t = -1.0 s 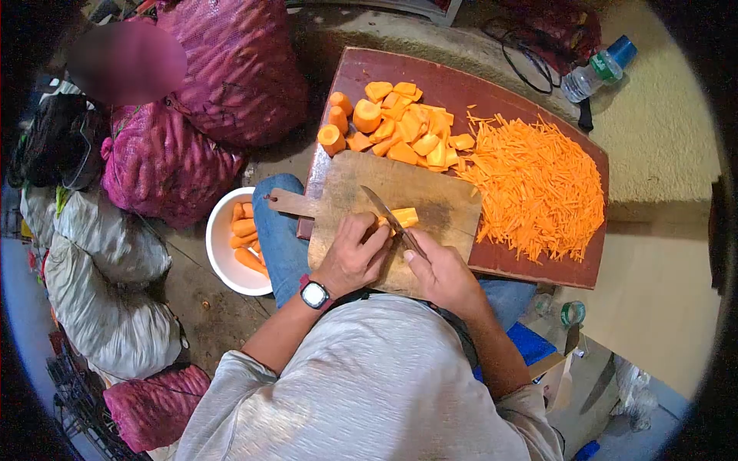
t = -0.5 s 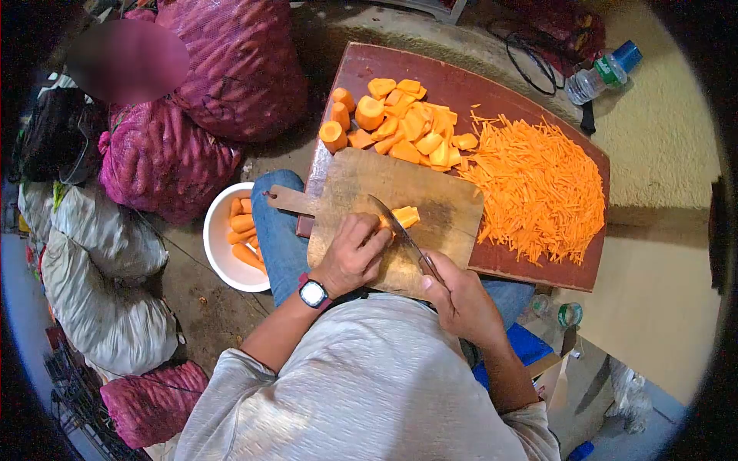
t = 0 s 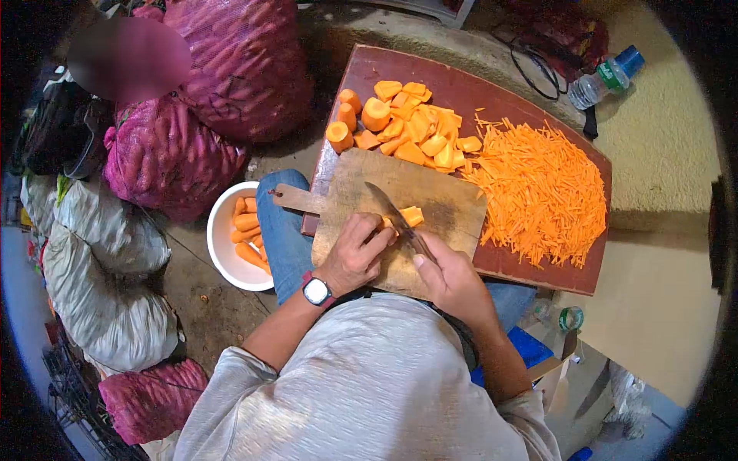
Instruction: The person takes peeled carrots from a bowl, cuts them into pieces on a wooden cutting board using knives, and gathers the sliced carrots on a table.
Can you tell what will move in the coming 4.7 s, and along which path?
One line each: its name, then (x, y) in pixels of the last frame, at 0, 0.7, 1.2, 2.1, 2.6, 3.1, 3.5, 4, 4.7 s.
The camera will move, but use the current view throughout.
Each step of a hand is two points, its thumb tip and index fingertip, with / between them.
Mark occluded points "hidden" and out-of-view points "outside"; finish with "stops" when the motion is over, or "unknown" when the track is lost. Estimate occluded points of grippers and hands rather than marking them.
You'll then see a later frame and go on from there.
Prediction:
cleaver with wooden handle: (399, 221) (392, 220) (401, 233) (400, 233) (395, 226) (396, 231) (388, 229) (456, 234) (451, 191)
carrot chunk cut into slices: (402, 218) (402, 217) (402, 218) (405, 217) (405, 218) (404, 218) (403, 220) (407, 221) (407, 142)
left hand: (375, 253)/(391, 229) (377, 251)/(391, 230) (380, 256)/(390, 232) (377, 253)/(388, 231) (377, 252)/(386, 231) (375, 250)/(385, 232) (377, 246)/(383, 233) (398, 244)/(399, 211) (398, 156)/(407, 125)
right hand: (417, 259)/(411, 237) (405, 252)/(400, 230) (423, 274)/(419, 249) (421, 272)/(418, 251) (412, 267)/(409, 244) (415, 274)/(412, 250) (407, 262)/(404, 244) (472, 252)/(461, 259) (467, 199)/(450, 199)

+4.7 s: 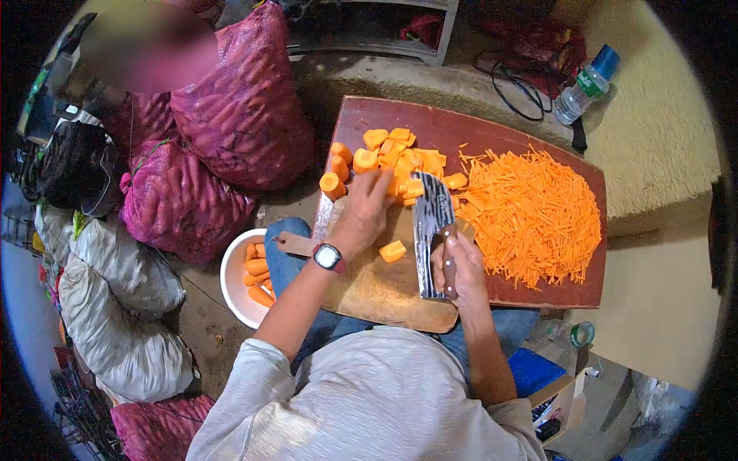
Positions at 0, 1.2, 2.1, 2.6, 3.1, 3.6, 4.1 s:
small carrot slice: (393, 250) (426, 217) hidden hidden hidden hidden hidden
left hand: (386, 201)/(390, 172) (421, 237)/(421, 216) (410, 222)/(409, 211) (386, 224)/(387, 210) (378, 207)/(380, 199) (363, 205)/(358, 181) (398, 215)/(392, 202)
right hand: (450, 234)/(436, 236) (462, 248)/(451, 251) (463, 247)/(446, 249) (473, 246)/(453, 245) (470, 248)/(451, 242) stops

